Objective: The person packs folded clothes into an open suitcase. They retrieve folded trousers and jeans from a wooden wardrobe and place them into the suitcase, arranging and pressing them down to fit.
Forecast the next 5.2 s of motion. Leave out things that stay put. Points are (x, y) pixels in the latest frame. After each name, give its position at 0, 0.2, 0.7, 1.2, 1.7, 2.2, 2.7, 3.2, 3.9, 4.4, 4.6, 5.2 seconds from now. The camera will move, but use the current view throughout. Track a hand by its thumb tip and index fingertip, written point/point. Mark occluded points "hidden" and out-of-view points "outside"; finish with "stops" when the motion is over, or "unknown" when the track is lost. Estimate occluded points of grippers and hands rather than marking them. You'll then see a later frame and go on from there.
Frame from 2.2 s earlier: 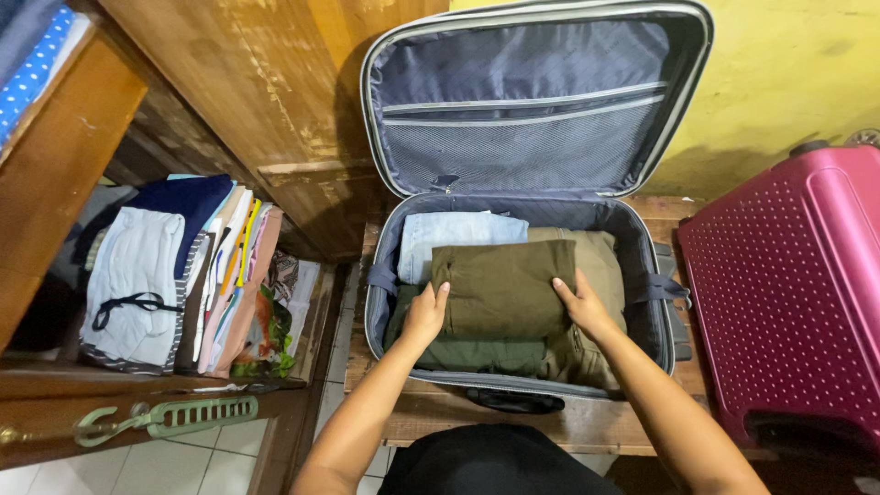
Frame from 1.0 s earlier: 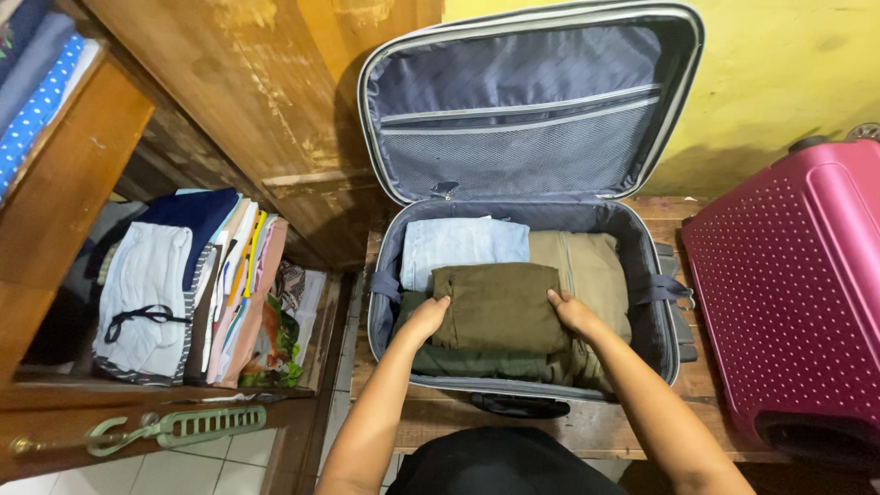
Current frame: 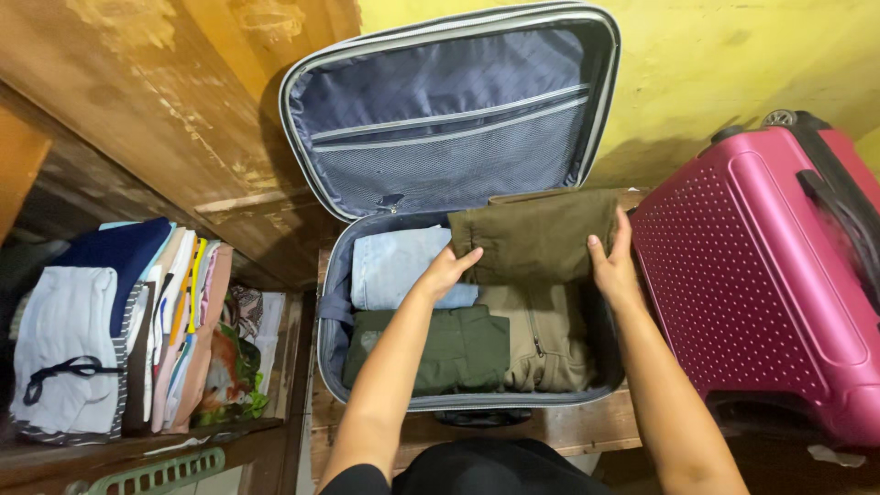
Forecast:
folded olive-brown trousers: (533, 241) (538, 233) (529, 238) (519, 246) (519, 256) stops
left hand: (480, 251)/(480, 232) (488, 241)/(489, 224) (479, 235)/(465, 223) (476, 237)/(447, 223) (486, 241)/(456, 223) (506, 254)/(495, 228) (506, 257)/(494, 231) (506, 254)/(493, 229) (427, 258)/(415, 236) (424, 256)/(412, 234) (425, 256)/(412, 234) (475, 264)/(454, 235)
right hand: (589, 239)/(615, 208) (594, 237)/(624, 207) (584, 233)/(593, 216) (567, 242)/(566, 217) (522, 261)/(526, 235) (515, 254)/(519, 229) (516, 257)/(520, 231) (520, 250)/(523, 230) (464, 264)/(462, 237) (472, 267)/(473, 240) (472, 269)/(474, 244) (505, 275)/(507, 249)

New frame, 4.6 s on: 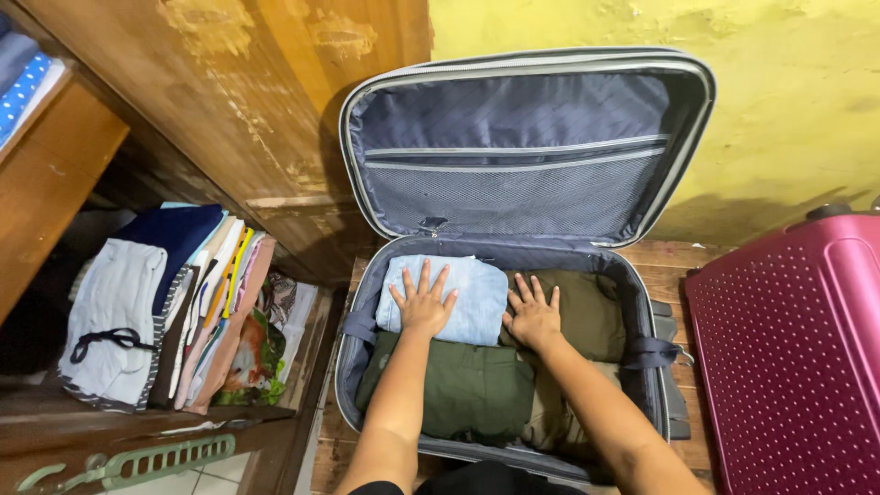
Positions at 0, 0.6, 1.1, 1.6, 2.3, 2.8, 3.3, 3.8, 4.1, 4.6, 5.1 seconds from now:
left hand: (457, 293)/(447, 267) (507, 314)/(491, 279) (507, 316)/(492, 281) (492, 323)/(484, 287) (411, 315)/(400, 273) (249, 307)/(216, 265) outside outside outside outside outside
right hand: (503, 315)/(509, 289) (537, 331)/(544, 302) (530, 334)/(538, 305) (533, 328)/(541, 298) (430, 303)/(427, 268) (259, 288)/(240, 252) outside outside outside outside outside

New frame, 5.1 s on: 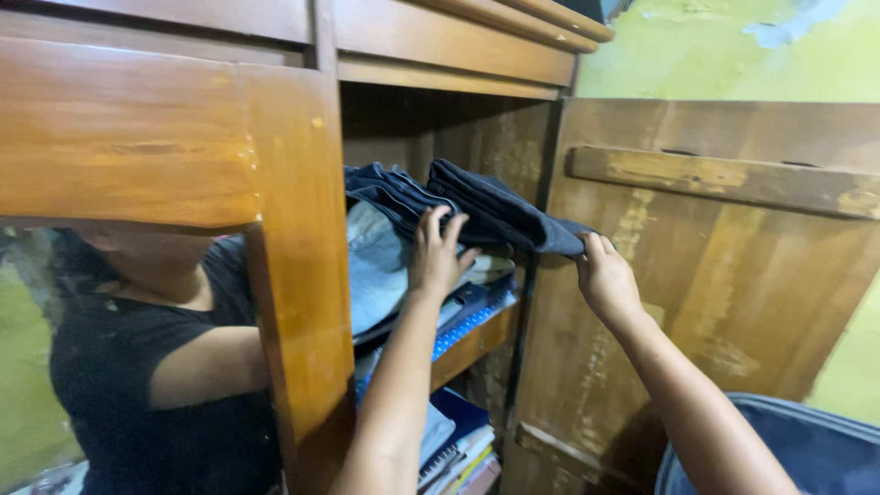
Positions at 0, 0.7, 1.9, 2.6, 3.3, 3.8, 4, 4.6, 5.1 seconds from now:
folded dark gray jeans: (502, 210) outside outside outside outside outside outside outside outside
left hand: (478, 253)/(463, 212) outside/(763, 466) outside outside outside outside outside outside outside
right hand: (577, 253)/(580, 237) outside outside outside outside outside outside outside outside

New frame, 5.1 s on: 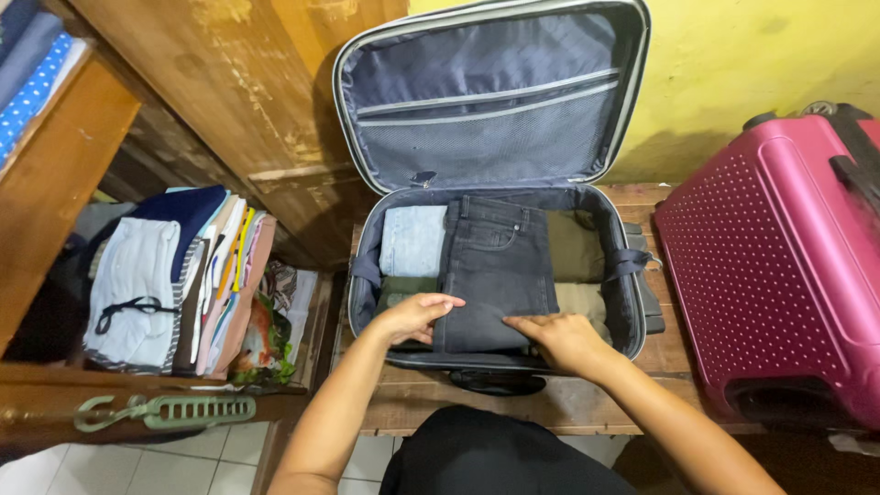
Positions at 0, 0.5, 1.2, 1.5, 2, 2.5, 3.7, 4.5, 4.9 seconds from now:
folded dark gray jeans: (496, 274) (499, 278) (503, 251) (501, 245) (498, 240) (502, 249) (556, 284) (556, 303) (550, 308)
left hand: (449, 306)/(462, 305) (513, 290)/(519, 311) (456, 255)/(434, 245) (453, 249)/(431, 236) (455, 249)/(459, 222) (456, 251)/(457, 227) (504, 281)/(502, 260) (516, 308)/(501, 277) (514, 316)/(498, 283)
right hand: (539, 342)/(507, 316) (552, 344)/(517, 317) (516, 212)/(515, 203) (486, 248)/(483, 217) (483, 251)/(478, 224) (542, 255)/(556, 225) (599, 298)/(644, 260) (618, 303)/(621, 280) (601, 303)/(612, 277)

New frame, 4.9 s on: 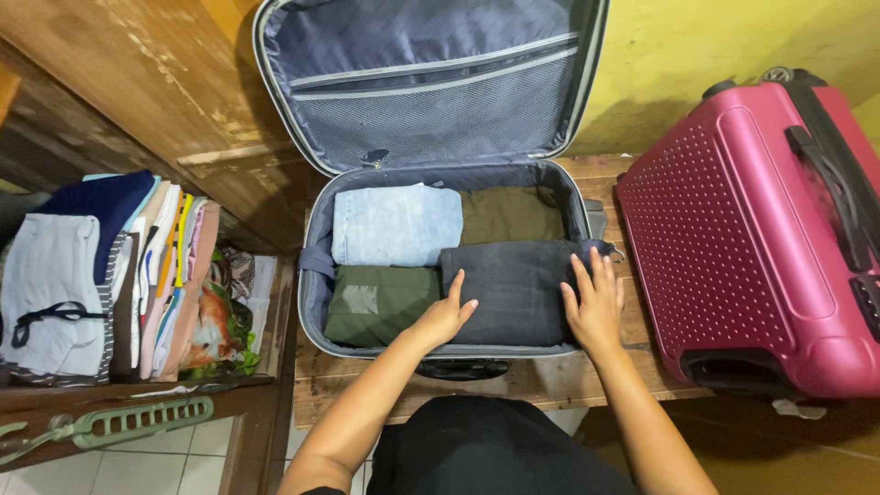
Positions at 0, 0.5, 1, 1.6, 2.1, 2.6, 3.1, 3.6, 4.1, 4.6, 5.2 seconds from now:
navy suitcase strap: (597, 249) (597, 249) (579, 239) (590, 237) (598, 240) (605, 248) stops
left hand: (475, 304)/(458, 269) (475, 304)/(457, 270) (487, 297)/(474, 255) (569, 294)/(569, 254) (573, 293)/(571, 256) (546, 290)/(535, 238) (509, 337)/(498, 263) (500, 343)/(495, 270) (498, 337)/(492, 271) (424, 313)/(390, 274) (420, 313)/(389, 277)
right hand: (563, 285)/(573, 257) (506, 288)/(514, 253) (580, 253)/(582, 232) (617, 224)/(609, 224) (621, 233)/(623, 235) (579, 256)/(575, 232) (527, 319)/(523, 265) (528, 341)/(518, 274) (524, 339)/(515, 274) (448, 337)/(448, 272) (443, 314)/(439, 265)

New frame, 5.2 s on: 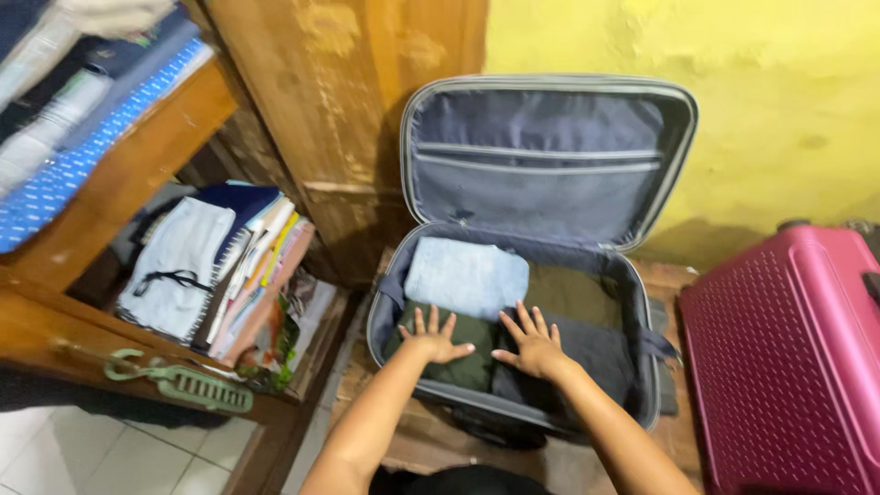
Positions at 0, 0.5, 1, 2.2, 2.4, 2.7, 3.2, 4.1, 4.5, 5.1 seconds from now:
frayed blue denim vest: hidden outside outside outside outside outside (440, 219) (509, 305) stops
left hand: (474, 350)/(452, 313) (365, 267)/(343, 221) (158, 136)/(105, 85) (30, 29)/outside (46, 29)/outside outside (402, 174)/(390, 133) (445, 308)/(459, 307) (480, 289)/(462, 271) (493, 290)/(489, 282)
right hand: (495, 356)/(501, 313) (379, 259)/(369, 223) (194, 144)/(168, 107) outside outside outside (481, 176)/(462, 112) (532, 379)/(529, 360) (548, 338)/(570, 308) (549, 340)/(573, 311)

